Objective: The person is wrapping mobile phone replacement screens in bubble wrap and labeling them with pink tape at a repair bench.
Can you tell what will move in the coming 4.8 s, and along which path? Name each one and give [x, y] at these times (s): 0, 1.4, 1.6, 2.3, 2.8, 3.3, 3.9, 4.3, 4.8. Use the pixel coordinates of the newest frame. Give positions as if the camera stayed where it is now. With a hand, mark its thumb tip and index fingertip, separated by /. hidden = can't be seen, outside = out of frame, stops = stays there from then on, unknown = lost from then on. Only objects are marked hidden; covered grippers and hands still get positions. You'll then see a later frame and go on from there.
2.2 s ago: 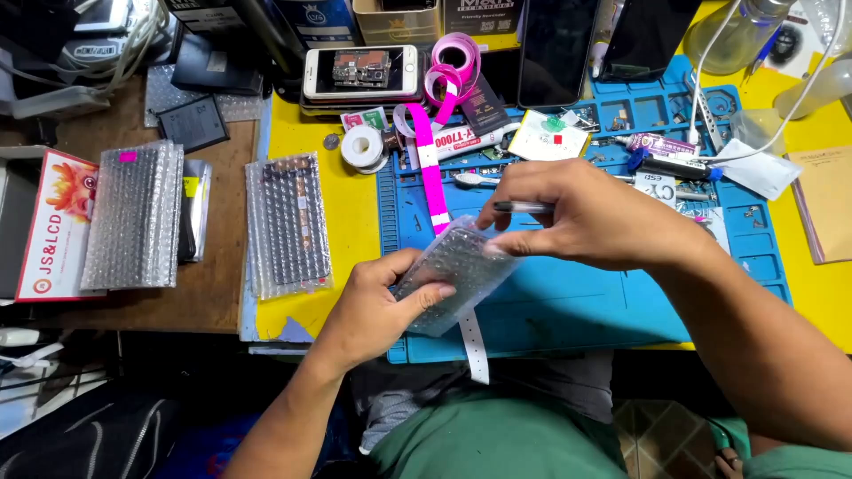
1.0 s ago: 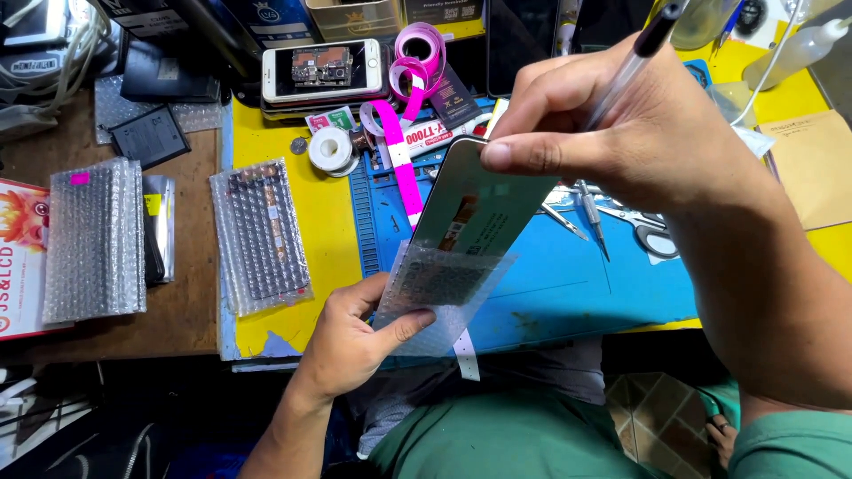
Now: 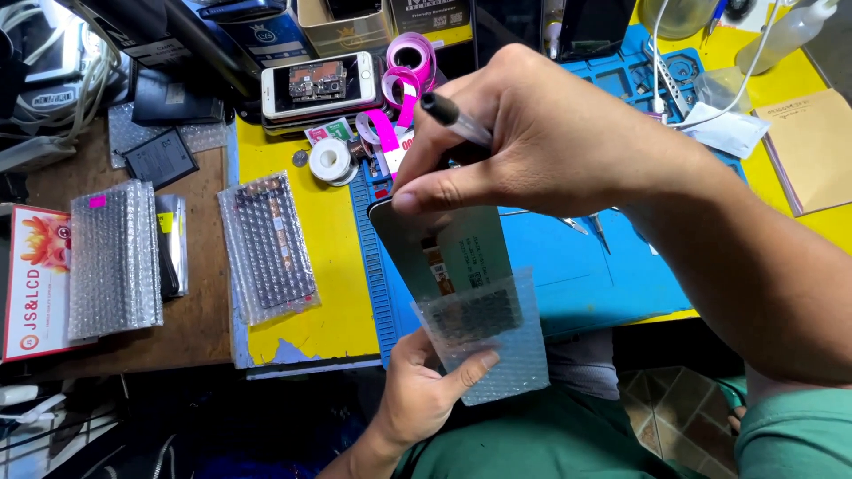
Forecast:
bubble wrap sleeve: [486, 335] [497, 359] [489, 359] [273, 262] [288, 277] stops
phone replacement screen: [450, 266] [452, 296] [459, 310] [272, 262] [285, 274] stops
clear ballpoint pen: [463, 125] [426, 183] [441, 182] [565, 218] [552, 240] [539, 275] [490, 303] [467, 304] [457, 305]
pink and white label strip: [387, 140] [387, 140] [387, 140] [387, 140] [356, 214] [325, 244] [349, 244] [357, 241] [368, 245]
left hand: [492, 359]/[487, 332] [507, 368]/[498, 349] [493, 368]/[485, 348] [269, 258]/[221, 222] [412, 249]/[418, 255] [418, 316]/[422, 307] [418, 324]/[414, 297] [396, 317]/[408, 296] [389, 317]/[410, 300]
right hand: [406, 213]/[400, 199] [407, 261]/[402, 247] [409, 259]/[418, 245] [563, 181]/[527, 255] [557, 218]/[507, 236] [511, 265]/[494, 269] [451, 307]/[463, 295] [432, 299]/[449, 301] [431, 297]/[451, 302]

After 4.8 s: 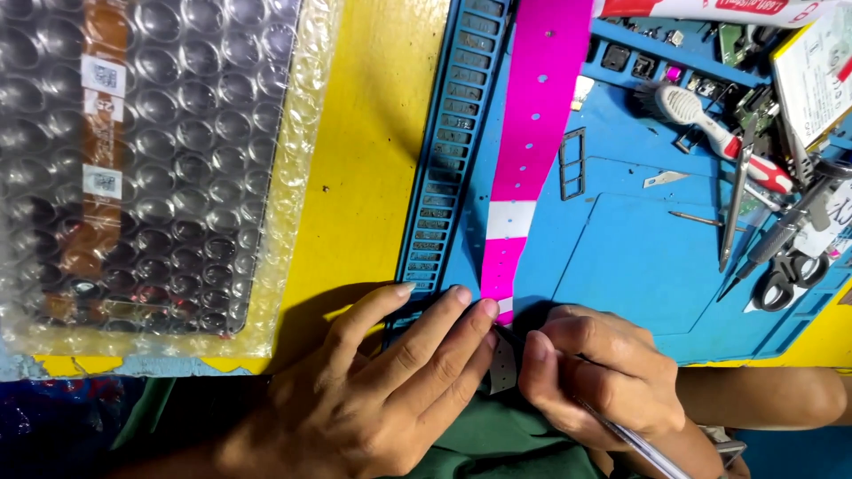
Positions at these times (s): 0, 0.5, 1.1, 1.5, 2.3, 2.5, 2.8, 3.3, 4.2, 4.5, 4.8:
clear ballpoint pen: [619, 428] [621, 434] [622, 434] [624, 433] [616, 422] [618, 422] [616, 420] [620, 437] [624, 432] [625, 428] [652, 392]
right hand: [526, 339]/[583, 388] [522, 338]/[577, 385] [524, 340]/[586, 387] [530, 339]/[589, 386] [533, 338]/[586, 383] [537, 332]/[593, 381] [535, 342]/[592, 389] [524, 344]/[583, 388] [527, 339]/[589, 386] [538, 338]/[600, 388] [585, 344]/[642, 368]

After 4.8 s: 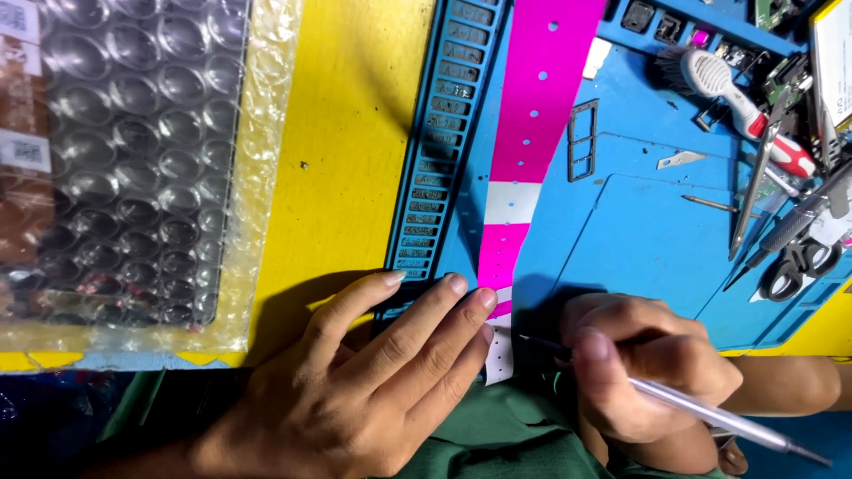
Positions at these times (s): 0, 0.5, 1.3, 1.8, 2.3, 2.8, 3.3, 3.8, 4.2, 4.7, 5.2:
bubble wrap sleeve: [128, 160] [128, 160] [128, 160] [128, 160] [128, 160] [128, 160] [128, 160] [128, 160] outside hidden [550, 315]
phone replacement screen: [117, 160] [117, 160] [117, 160] [117, 160] [117, 160] [117, 160] [117, 160] [117, 160] outside hidden [551, 325]
clear ballpoint pen: [659, 394] [678, 463] [654, 441] [693, 413] outside [699, 476] outside outside [740, 477] [822, 475] [843, 464]
pink and white label strip: [503, 239] [511, 258] [506, 238] [504, 243] [532, 313] [625, 376] [616, 398] [499, 349] [306, 263] outside [303, 282]
small pink label: hidden hidden hidden hidden hidden [581, 441] [587, 466] [640, 440] [677, 422] [716, 402] [735, 383]
left hand: [464, 392]/[486, 327] [509, 398]/[512, 383] [497, 387]/[499, 337] [498, 389]/[495, 358] [548, 353]/[578, 295] outside/[735, 452] outside/[717, 412] unknown
right hand: [588, 341]/[648, 368] [555, 414]/[602, 412] [542, 329]/[593, 386] [618, 350]/[648, 369] [620, 469]/[590, 453] [594, 462]/[613, 441] [585, 467]/outside [624, 475]/[636, 475] [651, 431]/[655, 424] [725, 414]/[743, 405] [744, 392]/[769, 388]

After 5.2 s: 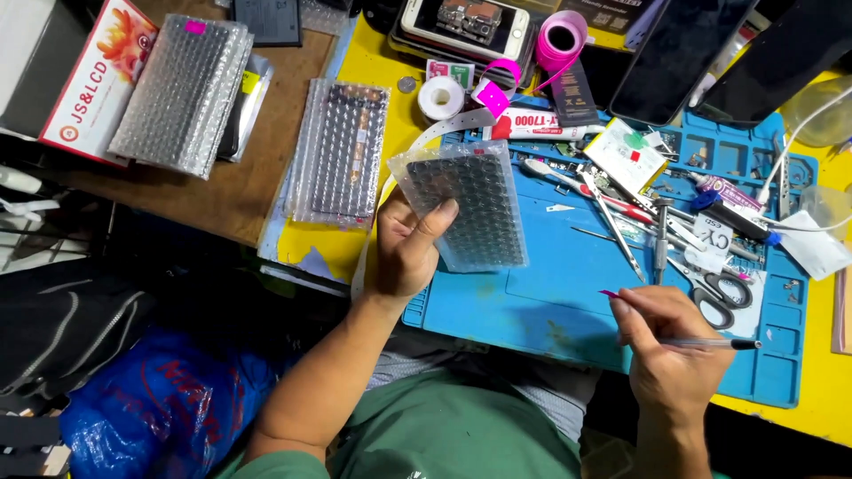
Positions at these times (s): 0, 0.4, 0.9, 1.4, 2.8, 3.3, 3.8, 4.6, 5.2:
bubble wrap sleeve: [466, 206] [507, 214] [534, 222] [524, 222] [522, 243] [500, 225] [171, 79] [178, 93] [178, 93]
phone replacement screen: [467, 210] [504, 219] [525, 229] [519, 232] [519, 250] [497, 231] [170, 82] [175, 89] [175, 89]
bubble wrap sleeve: [341, 153] [341, 153] [341, 153] [341, 153] [341, 153] [341, 153] [341, 153] [343, 164] [454, 254]
phone replacement screen: [343, 153] [343, 153] [343, 153] [343, 153] [343, 153] [343, 153] [343, 153] [346, 163] [451, 253]
clear ballpoint pen: [699, 343] [694, 339] [674, 290] [641, 277] [629, 284] [633, 295] [676, 315] [670, 334] [645, 330]
small pink label: [608, 294] [601, 291] [568, 236] [539, 214] [530, 222] [522, 185] [186, 14] [199, 19] [199, 19]
left hand: [452, 207]/[459, 178] [496, 218]/[504, 194] [525, 224]/[529, 204] [516, 215]/[534, 198] [527, 220]/[525, 201] [478, 241]/[474, 211] [165, 47]/[118, 13] [320, 166]/[385, 149] [400, 242]/[428, 232]
right hand: [618, 301]/[626, 292] [610, 300]/[618, 291] [578, 241]/[592, 233] [548, 228]/[601, 182] [546, 259]/[556, 259] [549, 267]/[557, 256] [614, 283]/[593, 286] [618, 311]/[592, 310] [567, 307]/[562, 294]

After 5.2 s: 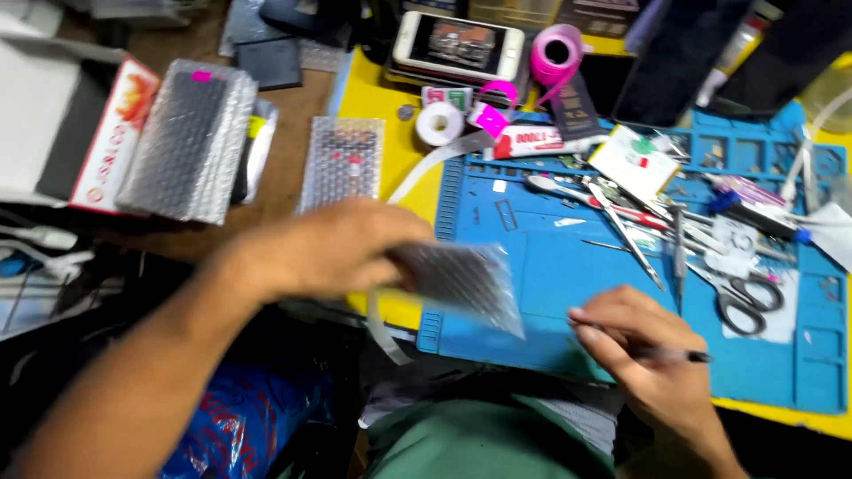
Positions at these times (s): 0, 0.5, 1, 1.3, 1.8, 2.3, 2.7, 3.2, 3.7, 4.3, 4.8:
bubble wrap sleeve: [459, 283] [540, 293] [546, 296] [550, 296] [549, 331] [542, 386] [540, 406] [539, 410] [555, 417] [539, 437] [372, 286]
phone replacement screen: [457, 282] [542, 294] [550, 296] [608, 281] [626, 294] [630, 321] [634, 324] [627, 325] [604, 340] [553, 404] [372, 286]
clear ballpoint pen: [662, 354] [676, 328] [687, 303] [819, 272] [850, 257] [822, 236] [818, 227] [804, 223] [744, 217] [624, 313] [693, 305]
left hand: [404, 278]/[431, 266] [525, 352]/[566, 238] [524, 327]/[561, 240] [549, 339]/[540, 234] [557, 370]/[533, 264] [549, 395]/[544, 345] [552, 423]/[551, 373] [555, 430]/[553, 386] [570, 422]/[570, 410] [545, 420]/[532, 415] [385, 259]/[362, 206]
right hand: [579, 332]/[573, 318] [603, 309]/[605, 288] [605, 299]/[606, 294] [699, 260]/[698, 266] [713, 252]/[713, 255] [690, 259]/[687, 256] [685, 256]/[679, 250] [676, 259]/[671, 256] [639, 267]/[633, 263] [559, 346]/[563, 347] [650, 292]/[607, 325]

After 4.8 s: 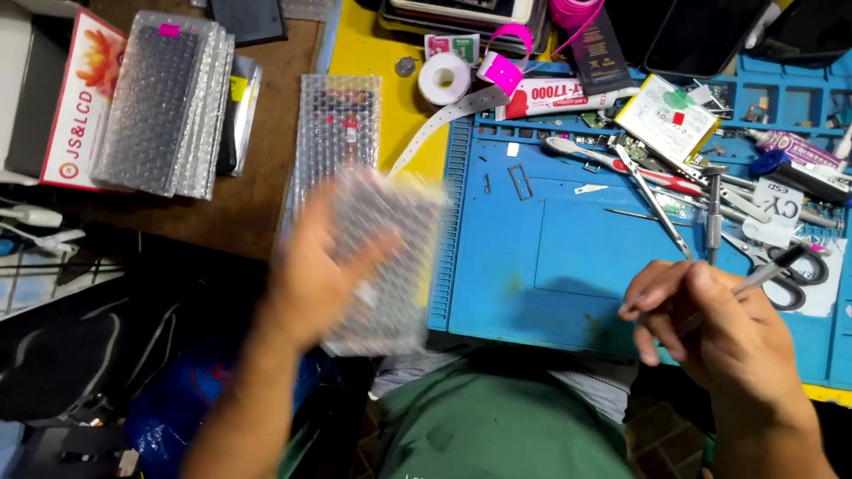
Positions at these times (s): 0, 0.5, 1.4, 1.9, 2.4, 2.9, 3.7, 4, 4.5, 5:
bubble wrap sleeve: [379, 263] [319, 152] [326, 157] stops
phone replacement screen: [379, 263] [319, 152] [326, 160] stops
clear ballpoint pen: [745, 285] [684, 316] [637, 248] [555, 174] [525, 190] [516, 187] [550, 273] [553, 277] stops
pink and white label strip: [413, 144] [413, 144] [519, 282] [514, 242] [495, 246] [483, 237] [482, 223] stops
left hand: [392, 236]/[364, 176] [403, 154]/[375, 148] [540, 347]/[548, 289] [420, 346]/[433, 335] [541, 376]/[543, 331] [490, 304]/[491, 268] [471, 271]/[478, 249] [465, 270]/[479, 250] stops
right hand: [694, 269]/[641, 305] [702, 279]/[621, 326] [550, 249]/[602, 227] [507, 184]/[526, 173] [493, 182]/[498, 183] [475, 192]/[470, 171] [508, 276]/[525, 262] [508, 262]/[527, 271] [505, 264]/[534, 274] [510, 262]/[538, 274]

